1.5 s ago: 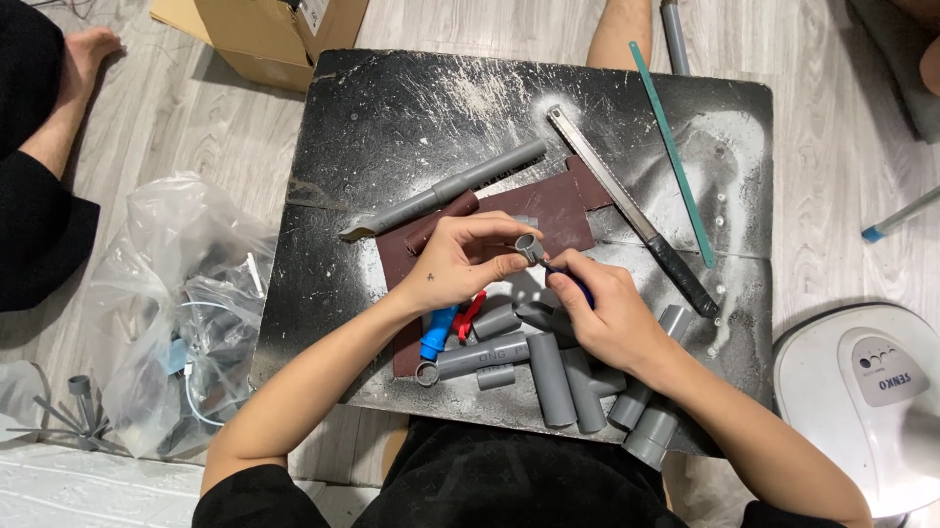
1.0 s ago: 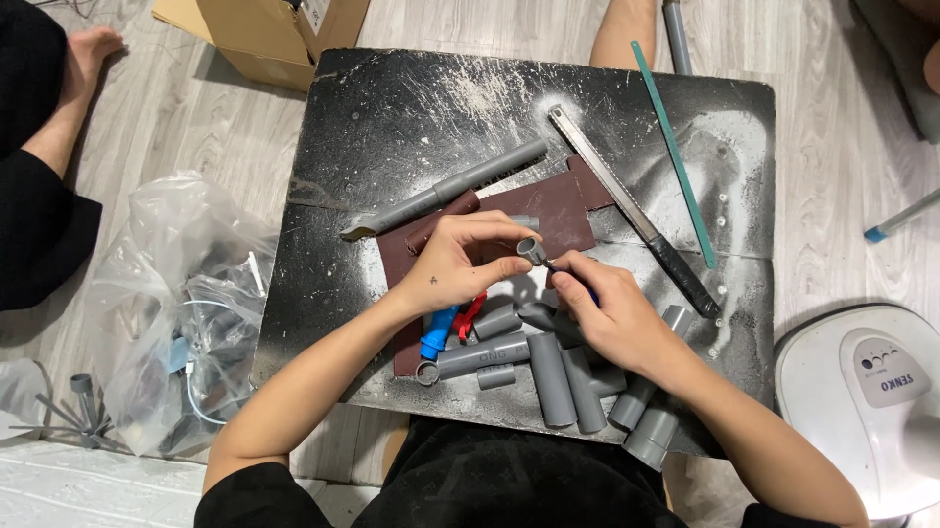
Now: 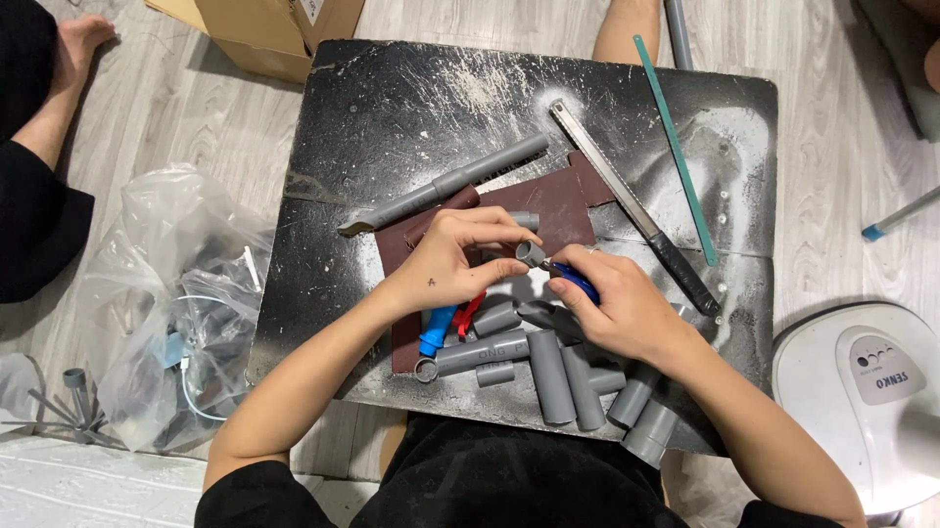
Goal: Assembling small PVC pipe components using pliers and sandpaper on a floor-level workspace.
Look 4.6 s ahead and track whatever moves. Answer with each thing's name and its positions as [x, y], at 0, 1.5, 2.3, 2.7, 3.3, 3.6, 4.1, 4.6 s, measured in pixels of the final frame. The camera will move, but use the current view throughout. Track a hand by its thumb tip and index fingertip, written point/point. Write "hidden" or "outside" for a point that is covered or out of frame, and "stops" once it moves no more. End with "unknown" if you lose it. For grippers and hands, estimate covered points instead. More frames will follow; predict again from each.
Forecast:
blue-handled cutting pliers: [573, 277] [588, 263] [578, 265] stops
small notched gray PVC ring: [529, 254] [514, 220] [530, 232] stops
left hand: [526, 265]/[535, 241] [528, 241]/[526, 199] [528, 242]/[532, 211] [528, 241]/[530, 208] [529, 243]/[530, 210] [530, 240]/[528, 195] stops
right hand: [553, 278]/[553, 272] [570, 265]/[568, 252] [562, 262]/[554, 267] [561, 262]/[555, 270] [558, 265]/[561, 284] [558, 263]/[557, 275] stops

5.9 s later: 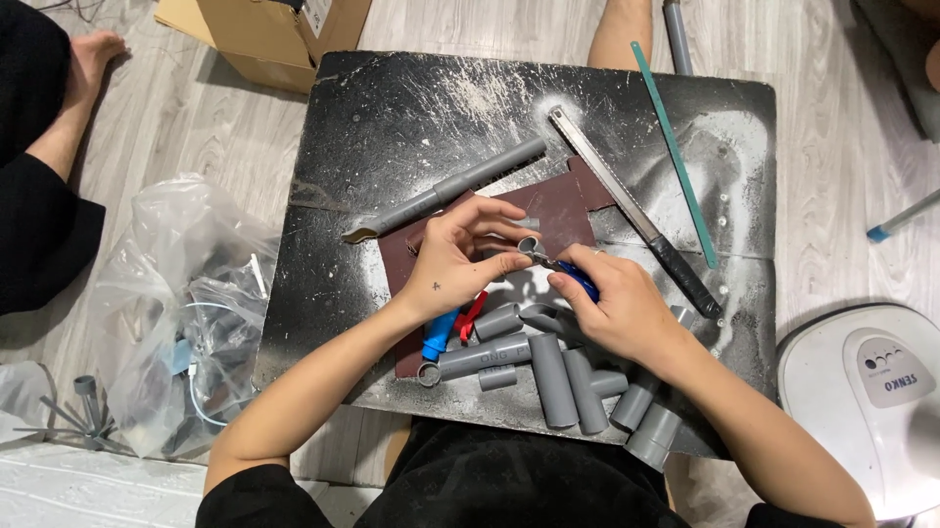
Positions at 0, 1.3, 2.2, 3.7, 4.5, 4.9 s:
blue-handled cutting pliers: [573, 274] [584, 276] [589, 285] stops
small notched gray PVC ring: [530, 248] [533, 248] [571, 251] [563, 254] [542, 262] [545, 270]
short gray PVC pipe piece: [526, 224] hidden [494, 234] [527, 252] [524, 247] [531, 251]
left hand: [533, 260]/[524, 210] [529, 257]/[532, 221] [495, 244]/[500, 213] [538, 259]/[553, 234] [548, 275]/[544, 230] [548, 282]/[554, 237]
right hand: [553, 275]/[556, 273] [553, 273]/[547, 232] [564, 271]/[579, 257] [558, 264]/[563, 264] [554, 269]/[556, 270] [557, 271]/[560, 272]

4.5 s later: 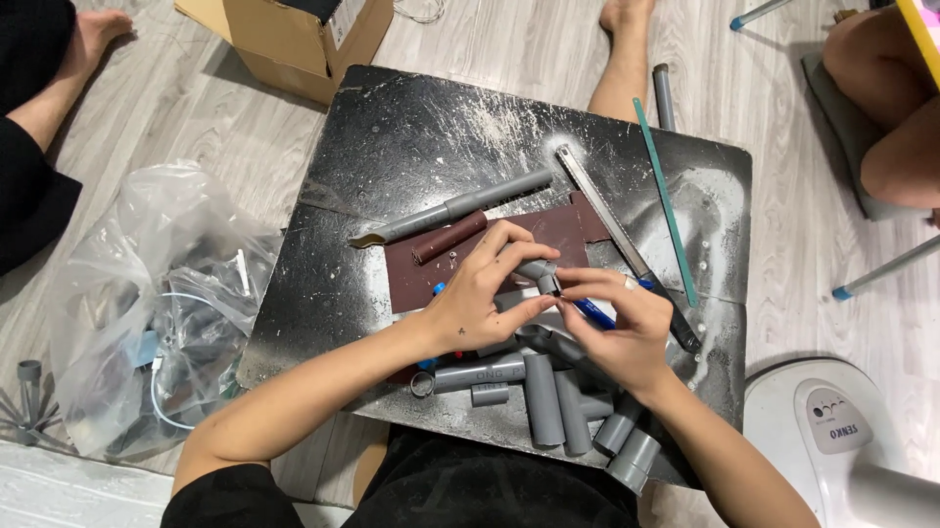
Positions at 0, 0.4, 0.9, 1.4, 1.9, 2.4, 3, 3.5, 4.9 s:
small notched gray PVC ring: [549, 286] [551, 294] [551, 300] [551, 309] [546, 321] [546, 327] [549, 315] [570, 295] [554, 280]
short gray PVC pipe piece: [535, 270] [544, 274] [548, 279] [543, 286] [540, 304] [538, 311] [545, 298] [530, 271] [540, 244]
left hand: [554, 299]/[554, 257] [553, 305]/[563, 264] [563, 314]/[569, 267] [562, 325]/[558, 282] [560, 336]/[553, 301] [565, 335]/[549, 304] [565, 327]/[555, 293] [538, 289]/[539, 244] [555, 289]/[554, 274]
right hand: [558, 294]/[561, 295] [560, 296]/[564, 297] [558, 304]/[561, 303] [555, 321]/[574, 301] [544, 332]/[566, 313] [550, 334]/[564, 337] [559, 322]/[561, 326] [580, 292]/[582, 296] [587, 288]/[575, 285]

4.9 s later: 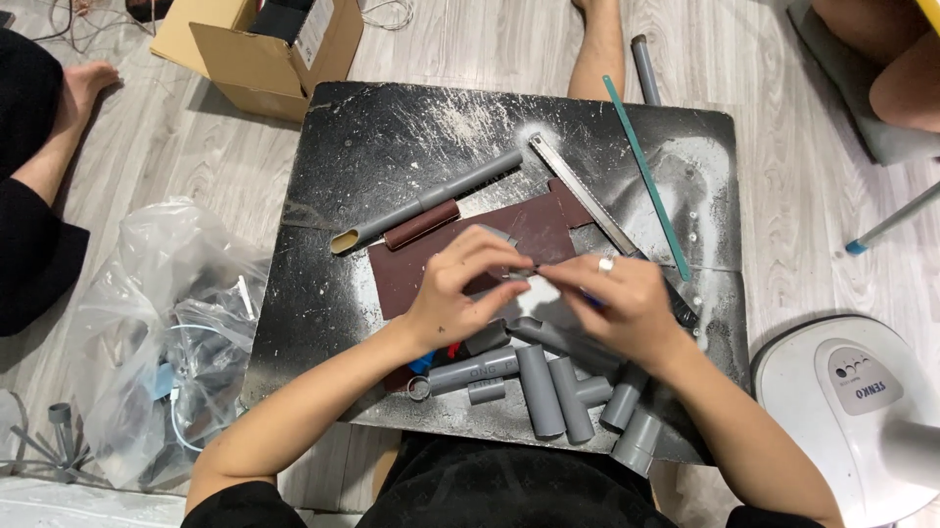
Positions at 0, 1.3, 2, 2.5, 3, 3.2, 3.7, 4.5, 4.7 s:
blue-handled cutting pliers: [587, 295] [584, 288] [586, 292] [578, 292] [571, 290] [572, 288] [569, 289] stops
small notched gray PVC ring: [529, 271] [516, 246] [512, 243] [517, 255] stops
left hand: [530, 281]/[528, 265] [517, 256]/[523, 218] [504, 246]/[512, 211] [511, 252]/[517, 240] [518, 261]/[516, 240] stops
right hand: [563, 277]/[549, 275] [582, 297]/[556, 272] [565, 290]/[560, 280] [559, 292]/[555, 280] [556, 296]/[549, 274] stops

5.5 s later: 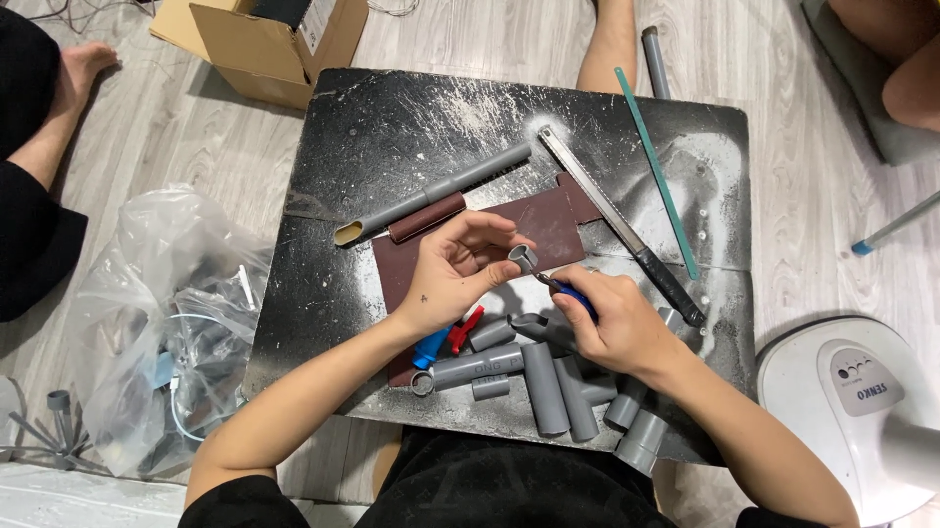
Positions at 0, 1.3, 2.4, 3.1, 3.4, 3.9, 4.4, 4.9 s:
left hand: [518, 265]/[513, 222] [519, 267]/[506, 221] [521, 264]/[505, 218] [522, 264]/[500, 219] [525, 264]/[503, 231] [522, 270]/[499, 228] [523, 265]/[498, 234] [520, 248]/[509, 206]
right hand: [557, 294]/[546, 286] [555, 294]/[549, 286] [556, 290]/[546, 275] [556, 290]/[548, 281] [551, 290]/[548, 273] [553, 295]/[551, 287] [548, 287]/[545, 271] [556, 279]/[553, 264]

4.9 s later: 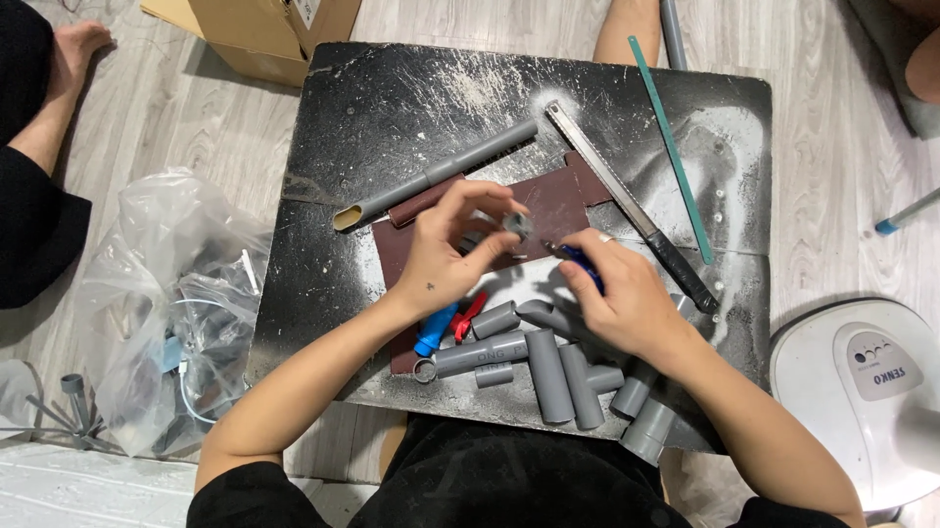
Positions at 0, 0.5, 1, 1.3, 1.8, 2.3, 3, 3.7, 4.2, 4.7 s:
small notched gray PVC ring: [519, 226] [515, 219] [527, 233] [528, 233] [530, 235] [531, 239] [525, 225] [553, 257] [556, 262] [551, 279]
short gray PVC pipe piece: [513, 215] [513, 215] [513, 215] [513, 215] [513, 215] [513, 215] [513, 215] [513, 215] [508, 226] [540, 266]
left hand: [523, 233]/[512, 188] [505, 218]/[506, 185] [523, 236]/[519, 183] [524, 237]/[520, 186] [525, 235]/[523, 187] [523, 240]/[516, 190] [516, 227]/[510, 187] [543, 259]/[547, 221] [508, 233]/[520, 208] [552, 292]/[562, 236]
right hand: [562, 265]/[559, 248] [560, 267]/[550, 256] [563, 265]/[547, 272] [564, 266]/[546, 272] [565, 266]/[547, 272] [561, 269]/[552, 279] [569, 259]/[557, 264] [565, 267]/[554, 238] [568, 257]/[572, 255] [561, 274]/[572, 278]

